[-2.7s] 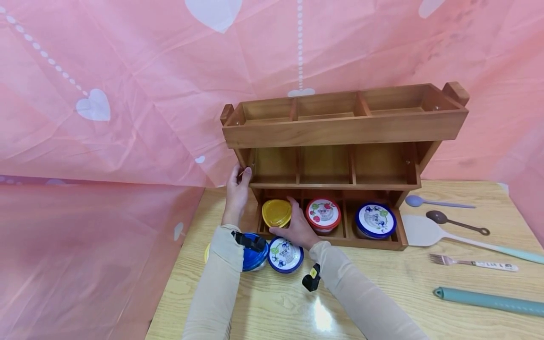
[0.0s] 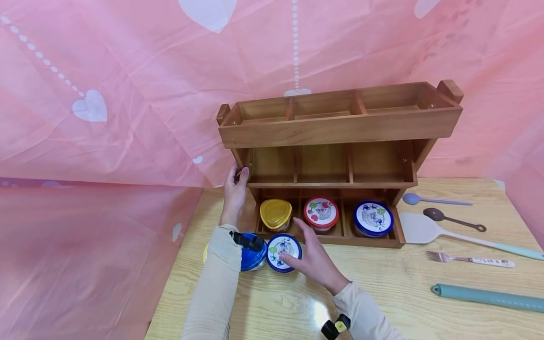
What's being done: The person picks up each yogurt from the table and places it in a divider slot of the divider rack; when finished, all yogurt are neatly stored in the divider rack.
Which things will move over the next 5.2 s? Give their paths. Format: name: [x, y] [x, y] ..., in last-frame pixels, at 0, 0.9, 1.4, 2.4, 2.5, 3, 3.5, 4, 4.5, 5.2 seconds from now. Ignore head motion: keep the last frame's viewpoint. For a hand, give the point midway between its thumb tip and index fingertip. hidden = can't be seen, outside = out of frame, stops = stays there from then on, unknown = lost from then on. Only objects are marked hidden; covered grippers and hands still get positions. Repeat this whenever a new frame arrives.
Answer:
blueberry yogurt cup with round blue-rimmed lid: [284, 252] [284, 252] [283, 252] [283, 252] [283, 252] [283, 252] [284, 252] [284, 253] [287, 253] [296, 249]
right hand: [296, 237] [299, 247] [297, 249] [293, 250] [293, 251] [292, 251] [294, 251] [293, 252] [297, 251] [307, 248]

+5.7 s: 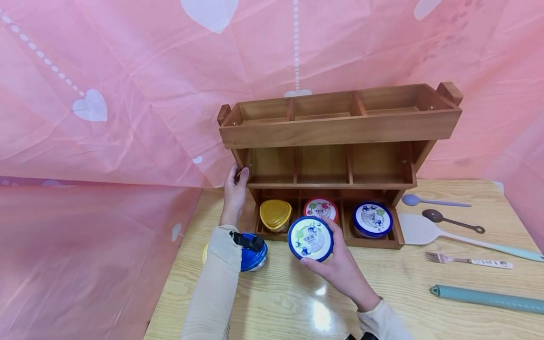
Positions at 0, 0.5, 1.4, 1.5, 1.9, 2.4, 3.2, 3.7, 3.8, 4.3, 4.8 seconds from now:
blueberry yogurt cup with round blue-rimmed lid: [310, 240] [338, 223] [376, 206] [380, 203] [393, 186] [396, 170] [395, 164] [390, 163] stops
right hand: [322, 238] [350, 222] [390, 204] [394, 201] [405, 188] [408, 172] [408, 163] [402, 162] [400, 162] [400, 163] [407, 165]

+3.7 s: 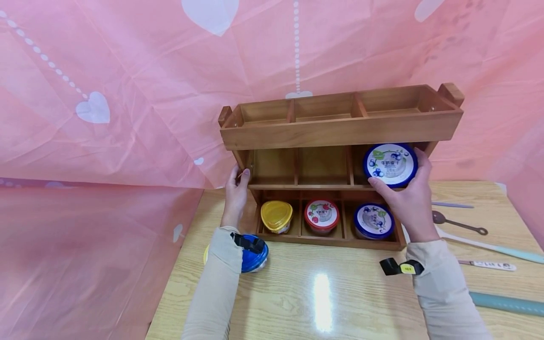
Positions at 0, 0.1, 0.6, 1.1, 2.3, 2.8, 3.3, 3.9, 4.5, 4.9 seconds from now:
right hand: [403, 163] [401, 163] [401, 164] [408, 167] [369, 197] [332, 221] [316, 236] [296, 244] [280, 248] [270, 251]

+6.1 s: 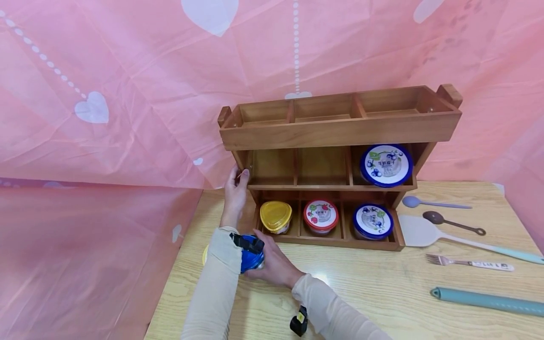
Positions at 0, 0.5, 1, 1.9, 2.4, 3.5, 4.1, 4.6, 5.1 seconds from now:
yogurt cup with blue triangular lid: [250, 255] [249, 255] [249, 255] [253, 255] [261, 254] [280, 253] [290, 254] [300, 250] [303, 246]
right hand: [257, 251] [257, 250] [255, 252] [261, 251] [268, 252] [288, 252] [299, 253] [308, 250] [313, 246]

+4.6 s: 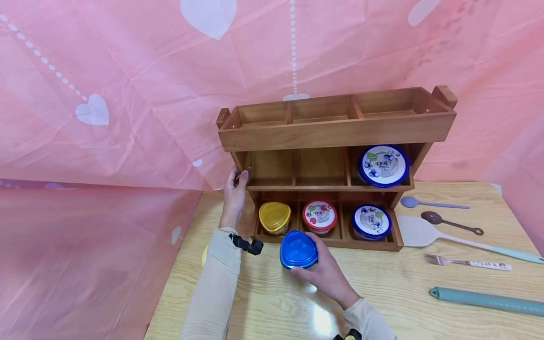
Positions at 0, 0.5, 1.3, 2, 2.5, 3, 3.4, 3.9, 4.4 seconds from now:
yogurt cup with blue triangular lid: [298, 250] [302, 246] [314, 227] [323, 203] [328, 185] [328, 175] [328, 172] [327, 169] [325, 167]
right hand: [307, 250] [311, 246] [323, 226] [334, 203] [340, 188] [340, 177] [339, 174] [339, 168] [335, 165]

